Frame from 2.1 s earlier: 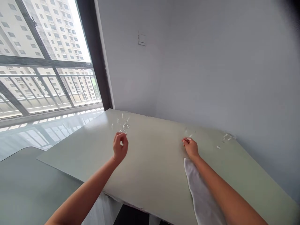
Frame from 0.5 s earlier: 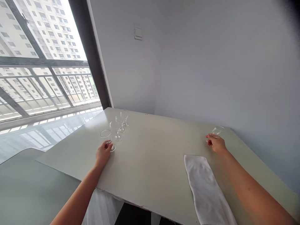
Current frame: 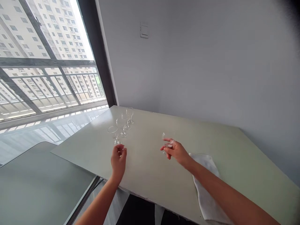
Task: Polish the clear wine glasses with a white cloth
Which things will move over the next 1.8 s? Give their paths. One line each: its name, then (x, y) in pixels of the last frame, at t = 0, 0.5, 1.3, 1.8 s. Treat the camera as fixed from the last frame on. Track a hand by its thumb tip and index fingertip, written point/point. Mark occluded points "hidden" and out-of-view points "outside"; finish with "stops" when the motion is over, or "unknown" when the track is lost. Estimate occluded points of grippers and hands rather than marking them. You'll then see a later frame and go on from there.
white cloth: (208, 184) (208, 184) (211, 188) (187, 160)
small clear wine glass: (166, 143) (138, 153) (134, 126) (134, 125)
left hand: (125, 148)/(124, 145) (144, 156)/(143, 152) (139, 127)/(136, 127) (140, 144)/(138, 139)
right hand: (164, 148)/(163, 140) (152, 170)/(148, 151) (204, 179)/(199, 167) (177, 167)/(175, 152)

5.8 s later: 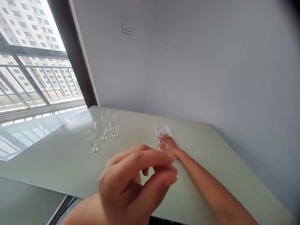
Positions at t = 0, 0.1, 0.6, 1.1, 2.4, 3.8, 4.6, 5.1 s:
white cloth: hidden (175, 137) (225, 165) (193, 162) (154, 161) (157, 162) (159, 159) (152, 146)
small clear wine glass: (115, 131) (115, 131) (115, 131) hidden (157, 147) (167, 146) (162, 152) (153, 147)
left hand: (171, 180)/(179, 169) (172, 171)/(176, 162) (120, 136)/(112, 133) unknown

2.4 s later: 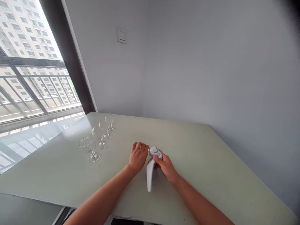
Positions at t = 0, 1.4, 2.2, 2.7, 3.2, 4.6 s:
white cloth: (153, 165) (156, 166) (158, 163) (150, 150) (161, 148) (140, 158)
small clear wine glass: (151, 151) (157, 151) (155, 157) (148, 151) (154, 144) (136, 139)
left hand: (146, 151)/(148, 150) (151, 155)/(153, 151) (151, 161)/(148, 162) (146, 154)/(145, 157) (150, 153)/(152, 151) (139, 140)/(140, 139)
right hand: (155, 155)/(154, 156) (161, 155)/(158, 157) (165, 164)/(156, 160) (155, 157)/(153, 145) (159, 134)/(158, 140) (139, 160)/(137, 153)

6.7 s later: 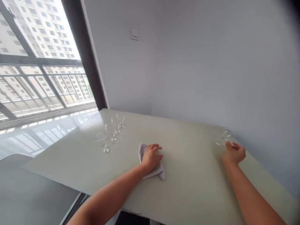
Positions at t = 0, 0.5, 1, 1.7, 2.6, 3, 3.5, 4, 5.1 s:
white cloth: (151, 162) (150, 162) (151, 163) (172, 144) (165, 155) (165, 154) (163, 156) (171, 157) (167, 148)
clear wine glass: (121, 121) (121, 121) (134, 126) (160, 138) (167, 149) (168, 147) (167, 148) (172, 152) (167, 141)
left hand: (160, 155)/(161, 148) (131, 123)/(121, 123) unknown
right hand: (226, 141)/(229, 140) (161, 159)/(158, 157) (150, 168)/(150, 164) (176, 143)/(175, 142) (168, 154)/(165, 155) (170, 148)/(166, 149) (168, 146)/(165, 148) (175, 158)/(176, 160) (172, 143)/(165, 142)

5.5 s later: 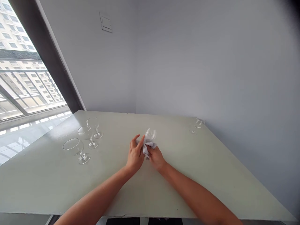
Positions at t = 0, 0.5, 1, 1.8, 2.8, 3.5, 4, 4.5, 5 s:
white cloth: (149, 148) (145, 155) (140, 156) (135, 167) (142, 173) (142, 173) (139, 170) stops
clear wine glass: (150, 137) (137, 143) (132, 139) (129, 133) (185, 126) (188, 126) stops
clear wine glass: (94, 128) (94, 128) (94, 128) (94, 128) (94, 128) (94, 128) (94, 128) (95, 128) (130, 131)
left hand: (142, 149)/(145, 137) (143, 144)/(140, 136) (135, 138)/(135, 140) (128, 134)/(121, 128) (145, 148)/(142, 138) (145, 148)/(144, 139) unknown
right hand: (146, 144)/(144, 144) (146, 153)/(144, 153) (143, 158)/(138, 157) (139, 177)/(137, 160) (183, 129)/(182, 128) (187, 129)/(189, 128) (142, 158)/(139, 154) (150, 148)/(146, 153) (141, 156)/(142, 160)

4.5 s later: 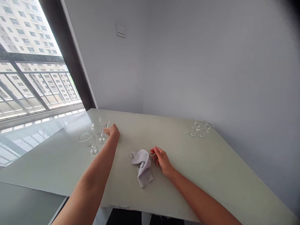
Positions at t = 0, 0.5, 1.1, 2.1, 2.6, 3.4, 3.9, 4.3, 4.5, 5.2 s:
white cloth: (142, 166) (143, 167) (160, 157) (163, 160) (159, 158) (155, 161) (174, 144) (152, 155) (155, 158) (155, 158)
clear wine glass: (105, 125) (137, 130) (137, 136) (145, 138) (146, 135) (140, 129) (147, 136) (146, 140) (150, 145) (152, 146)
left hand: (116, 122)/(110, 121) (136, 134)/(136, 133) (143, 141)/(142, 139) (150, 149)/(146, 150) (149, 145)/(145, 148) (147, 134)/(142, 136) (147, 142)/(145, 135) (147, 146)/(144, 136) (149, 150)/(146, 139) (149, 151)/(150, 140)
right hand: (155, 147)/(151, 152) (146, 154)/(147, 158) (165, 142)/(160, 142) (169, 164)/(168, 137) (173, 151)/(177, 151) (162, 153)/(158, 147) (178, 138)/(175, 137) (153, 147)/(149, 141) (152, 152)/(148, 151) (160, 155)/(154, 150)

